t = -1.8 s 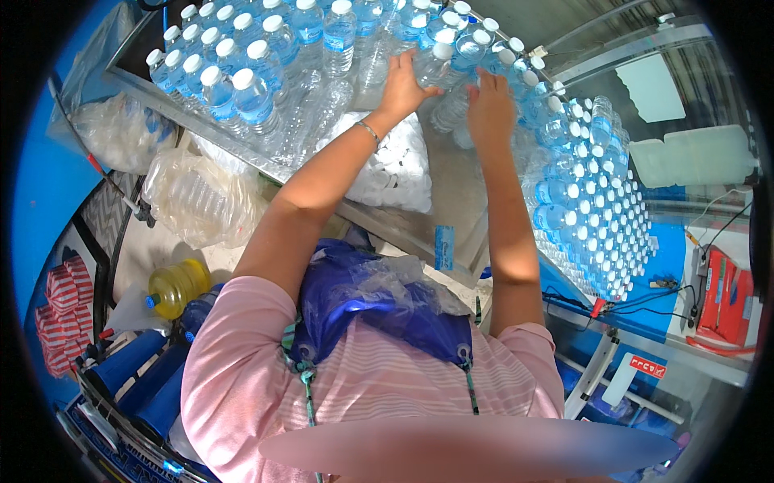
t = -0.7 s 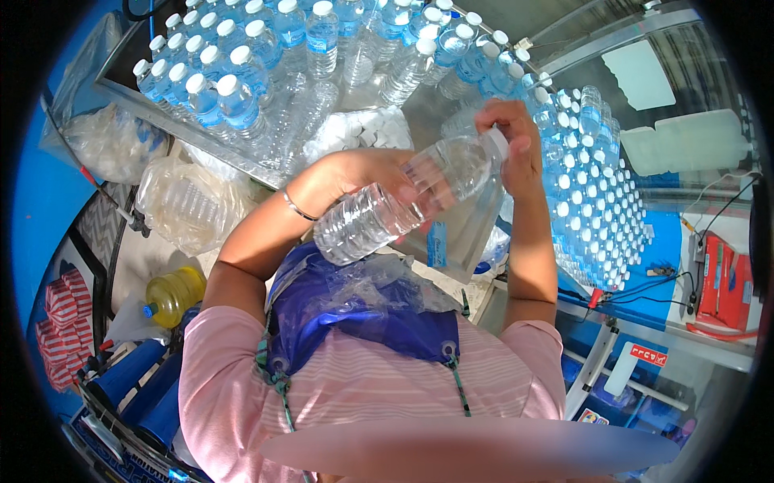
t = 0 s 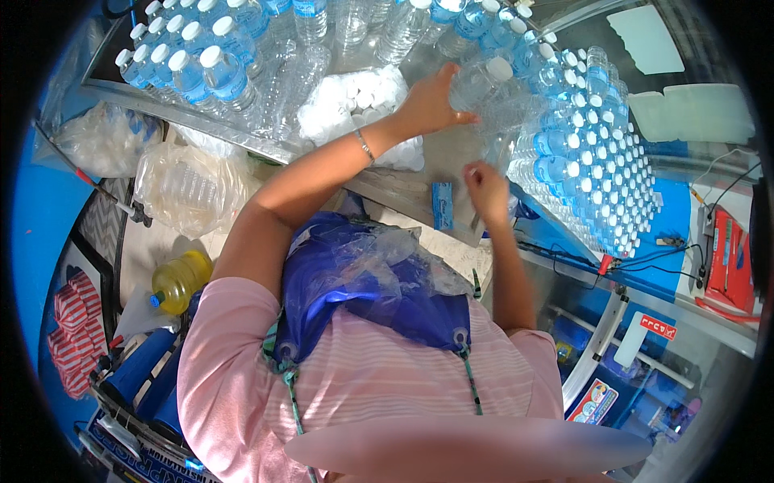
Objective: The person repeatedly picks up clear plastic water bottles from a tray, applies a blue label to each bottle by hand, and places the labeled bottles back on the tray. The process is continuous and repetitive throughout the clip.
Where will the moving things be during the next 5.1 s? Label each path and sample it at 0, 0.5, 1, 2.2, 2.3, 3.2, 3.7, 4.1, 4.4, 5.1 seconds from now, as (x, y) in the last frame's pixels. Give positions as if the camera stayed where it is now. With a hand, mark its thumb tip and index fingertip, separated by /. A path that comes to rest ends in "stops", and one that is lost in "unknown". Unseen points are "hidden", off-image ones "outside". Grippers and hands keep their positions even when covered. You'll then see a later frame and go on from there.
clear water bottle: (475, 87) (464, 93) (463, 93) (458, 99) (460, 99) (627, 135) hidden hidden hidden hidden
blue label sleeve: (443, 205) (445, 186) (457, 136) (457, 101) (458, 101) (630, 132) hidden hidden hidden hidden
stack of blue labels: hidden hidden hidden hidden hidden hidden hidden (197, 469) (197, 469) (190, 454)
left hand: (479, 127)/(455, 71) (469, 123)/(448, 73) (455, 139)/(451, 121) (453, 124)/(446, 85) (454, 124)/(447, 84) (431, 136)/(443, 123) (392, 151)/(401, 131) (214, 325)/(200, 316) (207, 458)/(198, 457) (189, 459)/(191, 462)
right hand: (467, 169)/(470, 164) (456, 179)/(457, 174) (466, 135)/(472, 138) (464, 95)/(477, 76) (466, 95)/(478, 78) (631, 145)/(633, 152) (656, 133)/(664, 136) (227, 307)/(208, 314) (209, 419)/(202, 423) (190, 454)/(192, 447)

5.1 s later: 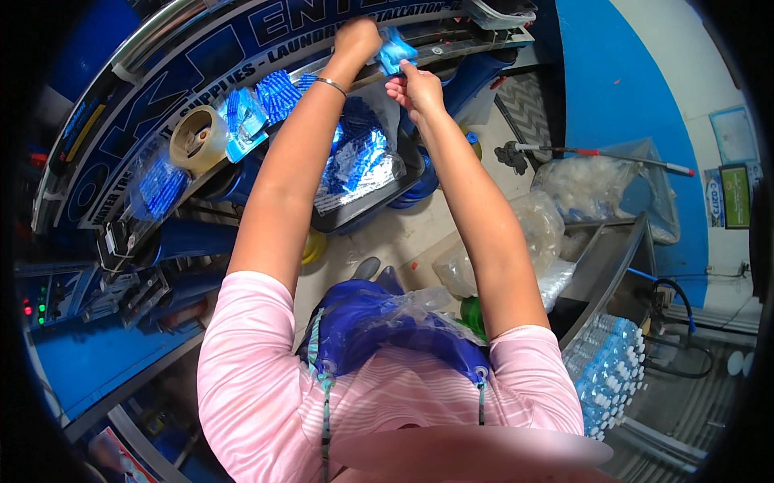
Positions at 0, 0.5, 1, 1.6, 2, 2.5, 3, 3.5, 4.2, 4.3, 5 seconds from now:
clear water bottle: (546, 454) (546, 454) (546, 454) (546, 454) (546, 454) (546, 454) (546, 454) (552, 458) (566, 469) stops
clear water bottle: outside outside outside outside outside outside outside (514, 480) (514, 480) (503, 479) (531, 457)
stack of blue labels: (394, 54) (396, 66) (487, 168) (498, 417) (446, 461) stops
blue label sleeve: hidden (393, 35) (383, 51) (569, 348) (540, 459) (554, 470) (563, 471) (557, 462) stops
left hand: (383, 37)/(373, 29) (376, 36)/(371, 31) (366, 25)/(365, 24) (559, 312)/(570, 315) (523, 434)/(531, 436) (540, 445)/(547, 443) (549, 465)/(557, 461) (530, 453)/(558, 443) (496, 455)/(518, 452) (488, 468)/(513, 466) (517, 444)/(533, 441)
right hand: (400, 61)/(399, 71) (407, 75)/(404, 78) (498, 184)/(503, 187) (495, 427)/(500, 428) (454, 462)/(461, 462) (539, 454)/(538, 454) (544, 460)/(543, 461) outside outside outside (507, 479)/outside

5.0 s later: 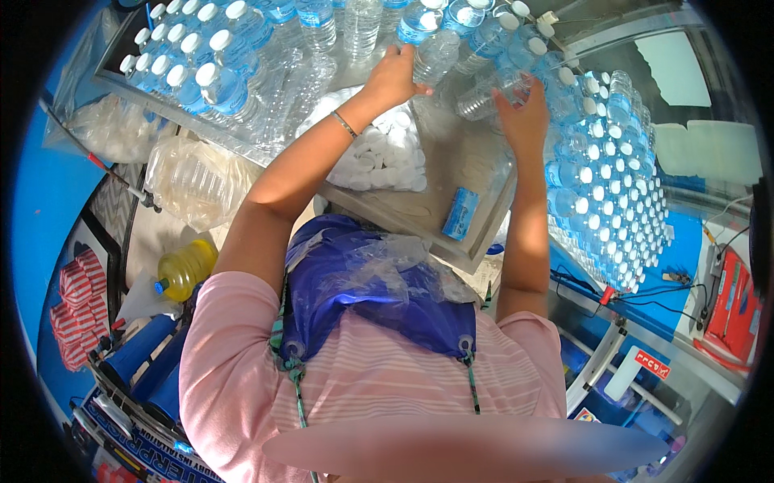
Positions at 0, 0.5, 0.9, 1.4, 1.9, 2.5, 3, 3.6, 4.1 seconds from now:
clear water bottle: (435, 59) (429, 64) (429, 64) (429, 64) (429, 64) (444, 60) (446, 55) (463, 31) (438, 56)
clear water bottle: (489, 98) (487, 94) (484, 99) (534, 134) (506, 102) (480, 101) stops
blue label sleeve: hidden hidden hidden hidden hidden hidden (469, 169) (466, 40) (434, 61)
white bottle cap: hidden hidden (390, 107) hidden hidden hidden (454, 37) outside (456, 38)
left hand: (418, 87)/(409, 55) (374, 141)/(375, 137) (390, 127)/(388, 124) (475, 99)/(479, 104) (471, 99)/(486, 89) (456, 47)/(469, 33) (446, 62)/(447, 28) (450, 65)/(434, 14) (445, 82)/(421, 38)
right hand: (493, 92)/(522, 74) (502, 89)/(531, 70) (511, 85)/(527, 73) (515, 117)/(487, 116) (494, 106)/(527, 88) (465, 208)/(477, 198) (480, 174)/(487, 162) (471, 47)/(484, 29) (440, 47)/(446, 26)

